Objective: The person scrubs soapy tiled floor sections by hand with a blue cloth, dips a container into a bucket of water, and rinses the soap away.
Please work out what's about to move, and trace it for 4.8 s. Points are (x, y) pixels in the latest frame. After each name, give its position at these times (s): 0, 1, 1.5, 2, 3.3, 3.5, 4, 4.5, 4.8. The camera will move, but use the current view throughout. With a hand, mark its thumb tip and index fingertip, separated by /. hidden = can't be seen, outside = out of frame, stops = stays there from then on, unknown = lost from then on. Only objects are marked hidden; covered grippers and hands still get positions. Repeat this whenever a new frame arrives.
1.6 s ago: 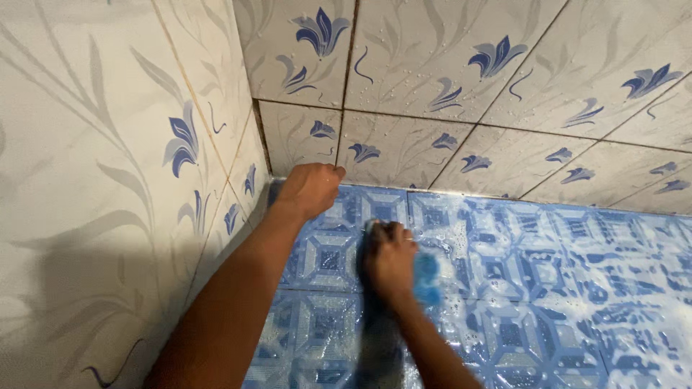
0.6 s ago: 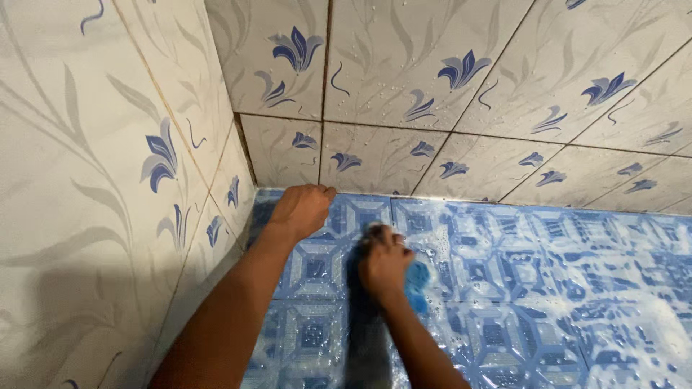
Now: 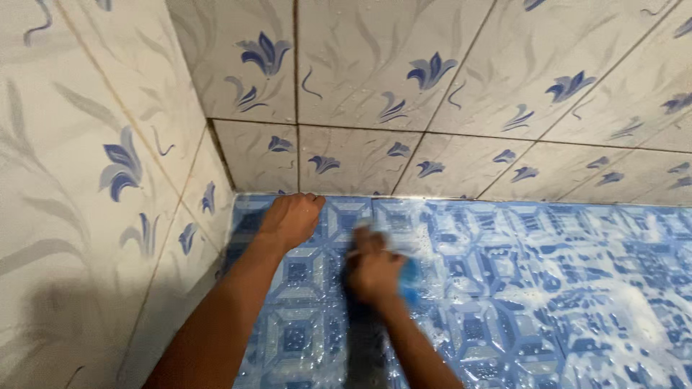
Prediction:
blue scrubbing cloth: (404, 277) (423, 247) (421, 329) (442, 364) (321, 372) (269, 383) outside (264, 361) (255, 374)
left hand: (309, 214)/(313, 207) (340, 219)/(345, 209) (328, 262)/(332, 248) (348, 328)/(354, 312) (331, 359)/(329, 316) (273, 329)/(260, 297) outside/(239, 357) (262, 323)/(247, 294) (263, 339)/(247, 309)
right hand: (356, 262)/(361, 230) (375, 234)/(379, 208) (363, 341)/(354, 307) (397, 363)/(385, 315) outside/(399, 380) outside outside outside/(390, 357) outside/(407, 343)

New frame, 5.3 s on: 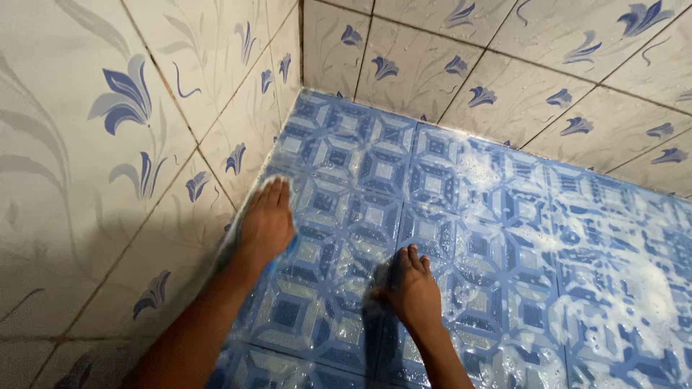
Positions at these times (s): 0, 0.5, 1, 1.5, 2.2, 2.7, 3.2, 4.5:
blue scrubbing cloth: (281, 231) (278, 226) (274, 216) (275, 236) (332, 235) (321, 224) (359, 222) (256, 234)
left hand: (289, 215)/(284, 187) (297, 218)/(288, 184) (284, 202)/(278, 167) (286, 217)/(279, 187) (337, 237)/(346, 207) (327, 227)/(339, 193) (364, 232)/(376, 202) (274, 253)/(290, 212)

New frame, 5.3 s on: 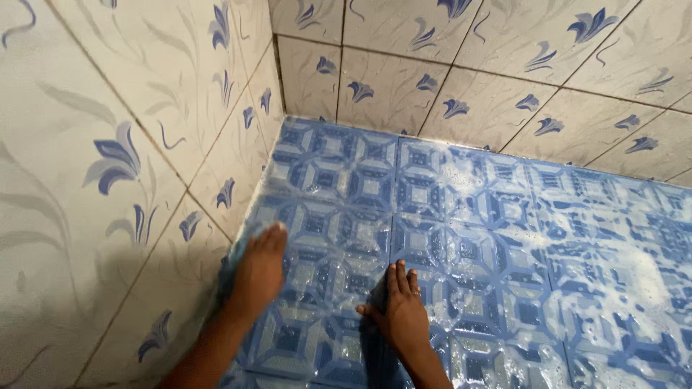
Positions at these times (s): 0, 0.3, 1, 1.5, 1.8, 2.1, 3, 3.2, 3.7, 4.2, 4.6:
blue scrubbing cloth: (244, 259) (242, 262) (253, 270) (259, 243) (263, 261) (259, 255) (251, 233) (255, 259) (253, 257) (252, 260) (268, 268)
left hand: (270, 263)/(285, 229) (266, 267)/(279, 232) (277, 275)/(291, 241) (290, 243)/(301, 211) (292, 274)/(305, 232) (286, 270)/(301, 226) (281, 244)/(293, 216) (289, 261)/(302, 233) (287, 256)/(301, 229) (281, 264)/(299, 234) (305, 262)/(324, 235)

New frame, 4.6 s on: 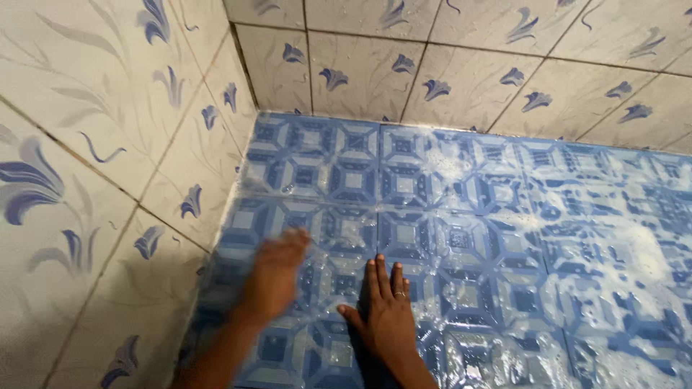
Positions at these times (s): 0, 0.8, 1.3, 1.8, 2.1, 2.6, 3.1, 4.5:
blue scrubbing cloth: (251, 272) (264, 262) (271, 289) (271, 288) (260, 291) (264, 284) (275, 254) (277, 235)
left hand: (289, 263)/(308, 234) (288, 269)/(310, 232) (298, 289)/(330, 252) (301, 290)/(328, 254) (297, 285)/(325, 248) (294, 280)/(326, 243) (298, 262)/(301, 233) (307, 239)/(339, 212)

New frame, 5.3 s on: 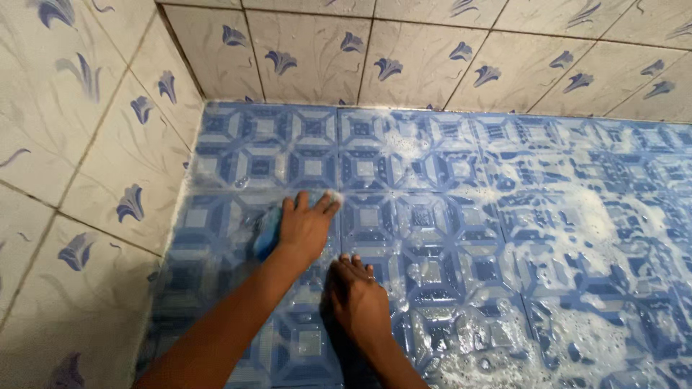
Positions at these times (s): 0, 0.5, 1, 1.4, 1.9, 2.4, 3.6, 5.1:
blue scrubbing cloth: (274, 227) (283, 250) (229, 277) (283, 272) (203, 262) (230, 279) (217, 254) (214, 233)
left hand: (316, 238)/(338, 204) (332, 257)/(346, 219) (270, 272)/(299, 243) (314, 274)/(324, 242) (248, 262)/(260, 227) (248, 275)/(286, 234) (259, 267)/(272, 218) (258, 225)/(257, 202)

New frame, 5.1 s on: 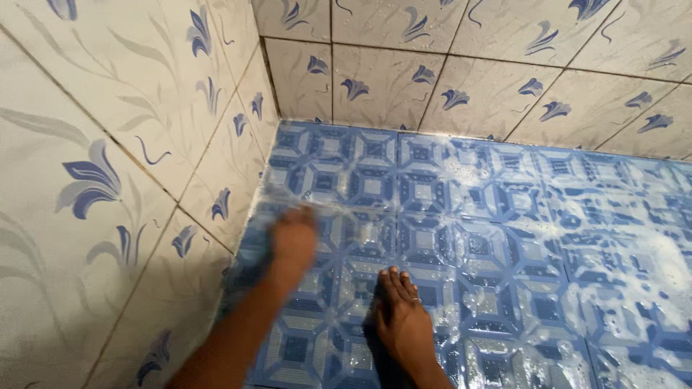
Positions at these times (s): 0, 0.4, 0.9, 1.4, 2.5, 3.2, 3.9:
blue scrubbing cloth: (268, 238) (349, 235) (283, 249) (312, 295) (304, 308) (352, 332) (410, 350)
left hand: (308, 235)/(309, 212) (377, 231)/(372, 221) (320, 253)/(336, 231) (349, 296)/(346, 264) (352, 289)/(354, 264) (357, 315)/(354, 267) (327, 317)/(328, 285)
right hand: (383, 303)/(386, 271) (380, 306)/(388, 276) (394, 307)/(384, 283) (382, 323)/(379, 309) (381, 333)/(374, 315) (372, 311)/(373, 294) (368, 331)/(365, 301)

